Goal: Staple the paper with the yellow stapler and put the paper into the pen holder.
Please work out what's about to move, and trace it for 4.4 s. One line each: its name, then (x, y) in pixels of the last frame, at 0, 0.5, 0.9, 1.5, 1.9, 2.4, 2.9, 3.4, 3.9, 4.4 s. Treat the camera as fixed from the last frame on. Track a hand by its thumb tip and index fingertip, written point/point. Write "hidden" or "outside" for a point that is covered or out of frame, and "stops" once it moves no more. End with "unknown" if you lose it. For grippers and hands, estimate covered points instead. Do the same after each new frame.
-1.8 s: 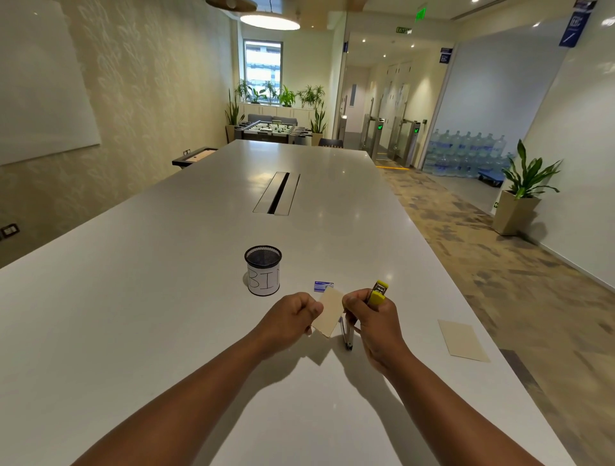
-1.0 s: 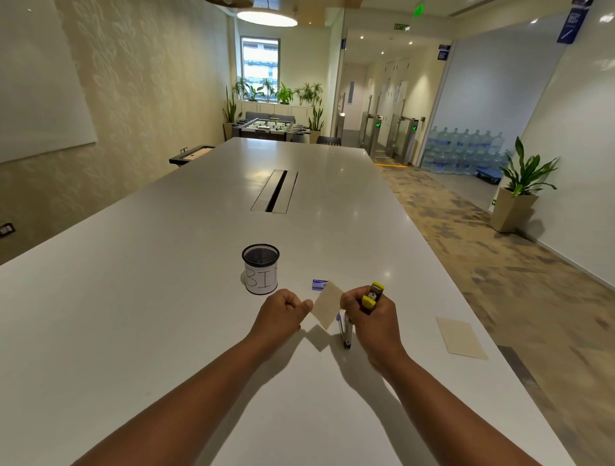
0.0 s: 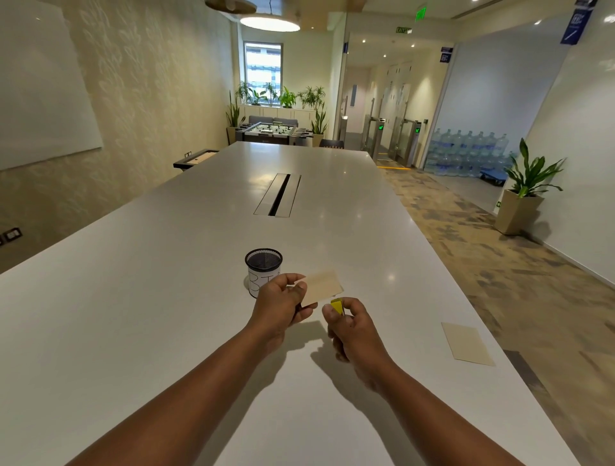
small beige paper: (319, 287) (326, 297) (326, 300) (330, 304) (325, 298) (326, 299) (321, 310) (319, 310) (321, 307) (328, 296)
yellow stapler: (337, 312) (333, 329) (331, 330) (334, 332) (331, 329) (358, 337) (366, 354) (372, 332) (372, 324) hidden
left hand: (302, 284)/(305, 281) (310, 292)/(314, 292) (311, 295)/(314, 294) (314, 299)/(318, 298) (307, 292)/(311, 292) (310, 295)/(312, 293) (307, 308)/(309, 306) (305, 309)/(307, 308) (307, 305)/(310, 306) (314, 291)/(318, 289)
right hand: (324, 306)/(328, 309) (321, 305)/(319, 303) (319, 305)/(319, 301) (322, 304)/(321, 304) (318, 309)/(317, 306) (362, 321)/(360, 314) (350, 337)/(362, 332) (364, 330)/(368, 327) (371, 322)/(371, 324) (353, 304)/(352, 278)

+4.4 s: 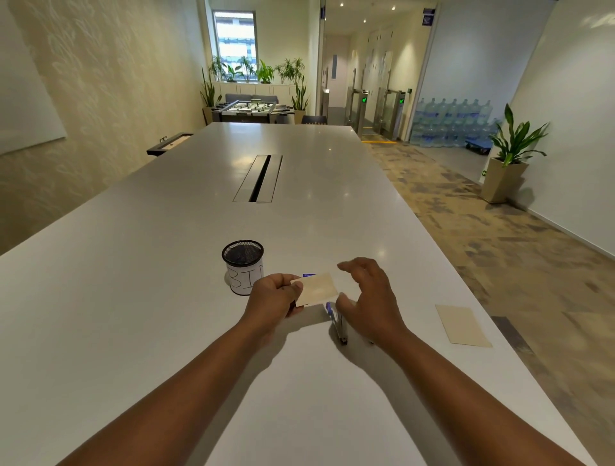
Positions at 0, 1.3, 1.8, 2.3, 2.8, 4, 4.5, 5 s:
small beige paper: (314, 289) (320, 266) (316, 259) (316, 259) (321, 271) (319, 277) (320, 278) (313, 272)
left hand: (298, 285)/(302, 283) (304, 257)/(310, 248) (312, 256)/(316, 260) (316, 255)/(316, 253) (321, 263)/(318, 263) (319, 267)/(315, 270) (319, 270)/(318, 271) (303, 268)/(320, 268)
right hand: (341, 296)/(339, 267) (346, 267)/(335, 259) (342, 252)/(333, 251) (343, 253)/(336, 252) (340, 270)/(338, 259) (337, 276)/(333, 271) (339, 277)/(336, 271) (344, 266)/(338, 266)

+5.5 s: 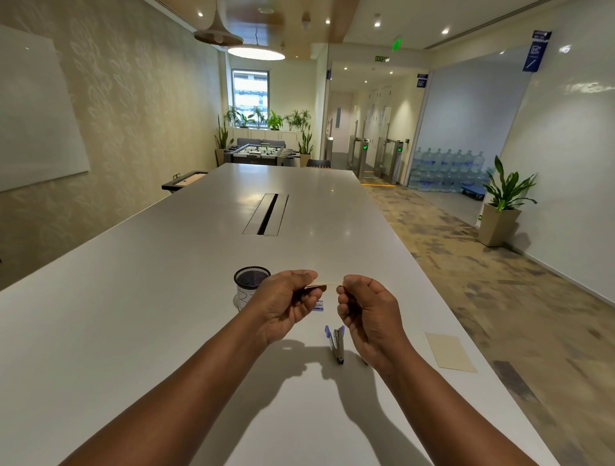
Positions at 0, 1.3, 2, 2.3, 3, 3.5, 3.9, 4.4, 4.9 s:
small beige paper: (312, 287) (325, 297) (322, 297) (322, 293) (301, 285) (256, 273) hidden hidden hidden
left hand: (314, 278)/(315, 278) (326, 293)/(325, 288) (319, 292)/(319, 286) (309, 305)/(303, 279) (282, 326)/(283, 333) (280, 323)/(281, 329) (280, 325)/(277, 333) (278, 327)/(275, 335) (301, 334)/(304, 334)
right hand: (344, 282)/(342, 281) (340, 299)/(338, 295) (340, 300)/(337, 293) (340, 300)/(342, 286) (317, 283)/(312, 283) (267, 270)/(262, 270) (264, 278)/(259, 278) (309, 299)/(305, 291) (329, 353)/(335, 328)

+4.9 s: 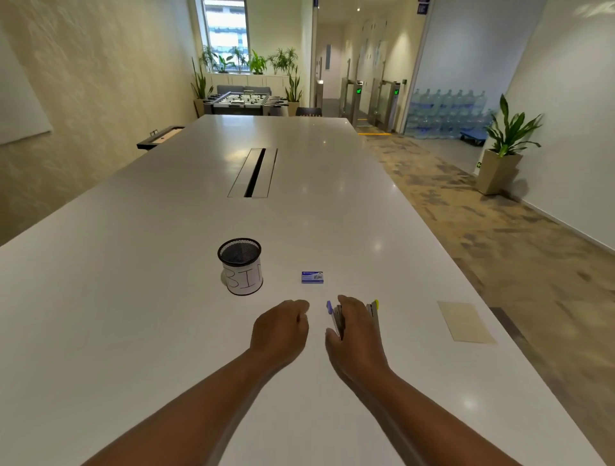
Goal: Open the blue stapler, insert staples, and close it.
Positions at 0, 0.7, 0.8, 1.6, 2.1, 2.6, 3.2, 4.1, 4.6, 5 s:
blue stapler: (337, 319) (331, 318) (330, 318) (325, 318) (328, 322) (323, 329) (322, 329) (319, 346) stops
left hand: (300, 313)/(304, 310) (317, 300)/(321, 309) (317, 302)/(322, 309) (312, 305)/(321, 318) (307, 303)/(308, 332) (298, 300)/(307, 302) (300, 305)/(305, 300) (306, 306)/(311, 306) (302, 314)/(317, 306) (303, 315)/(315, 307)
right hand: (333, 332)/(338, 304) (332, 328)/(323, 313) (328, 327)/(322, 311) (319, 314)/(328, 329) (329, 316)/(335, 330) (330, 312)/(339, 324) (321, 331)/(340, 337) (325, 369)/(326, 364) (320, 347)/(318, 323) (311, 353)/(311, 302)

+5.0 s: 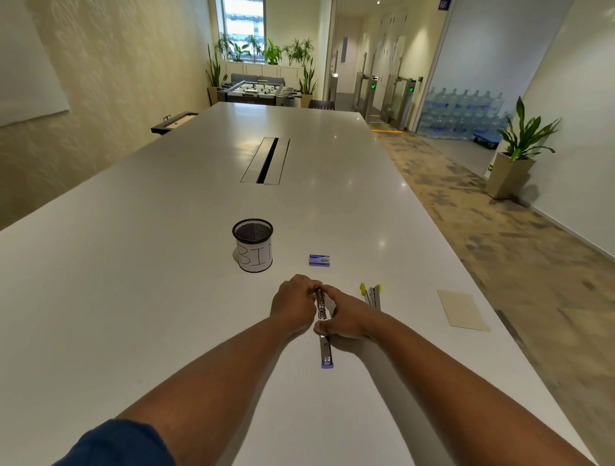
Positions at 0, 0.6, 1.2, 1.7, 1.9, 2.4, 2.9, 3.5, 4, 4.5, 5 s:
left hand: (309, 293)/(321, 287) (308, 295)/(322, 294) (310, 295)/(321, 287) (310, 296)/(324, 290) (309, 297)/(324, 292) (309, 297)/(323, 290) (310, 298)/(324, 290) (303, 278)/(308, 272) (322, 262)/(318, 252) (316, 260)/(317, 258) (314, 260)/(316, 255)
right hand: (315, 327)/(318, 282) (315, 327)/(318, 293) (318, 325)/(324, 322) (315, 325)/(317, 298) (315, 325)/(319, 299) (316, 325)/(316, 291) (314, 324)/(320, 301) (339, 280)/(334, 273) (334, 267)/(334, 263) (330, 265)/(327, 260) (331, 264)/(328, 253)

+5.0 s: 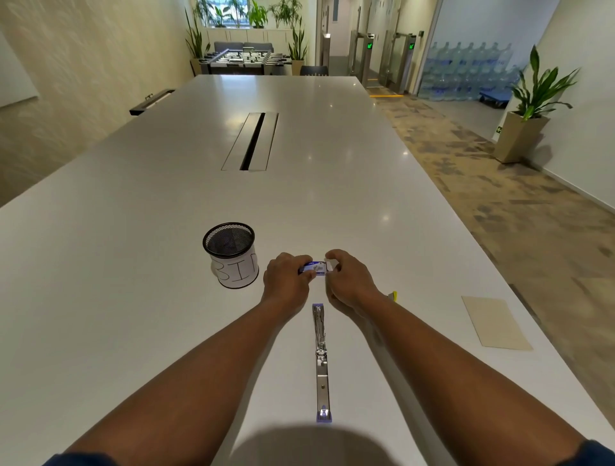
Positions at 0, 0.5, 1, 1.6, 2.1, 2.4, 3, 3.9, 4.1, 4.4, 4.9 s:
short strip of staples: hidden hidden hidden (319, 283) (319, 283) (319, 283) (319, 283) (318, 281) (318, 284) (316, 288) (319, 315)
left hand: (310, 266)/(312, 260) (310, 268)/(312, 263) (310, 268)/(313, 263) (310, 268)/(313, 262) (310, 268)/(311, 261) (310, 267)/(311, 259) (312, 269)/(312, 258) (309, 269)/(306, 254) (307, 272)/(313, 263) (309, 285)/(312, 276) (312, 314)/(317, 318)
right hand: (330, 271)/(326, 257) (336, 265)/(333, 273) (331, 266)/(332, 274) (339, 274)/(335, 272) (334, 270)/(329, 275) (333, 271)/(329, 275) (330, 275)/(322, 279) (323, 288)/(323, 292) (323, 289)/(324, 296) (323, 291)/(322, 301) (332, 324)/(320, 323)

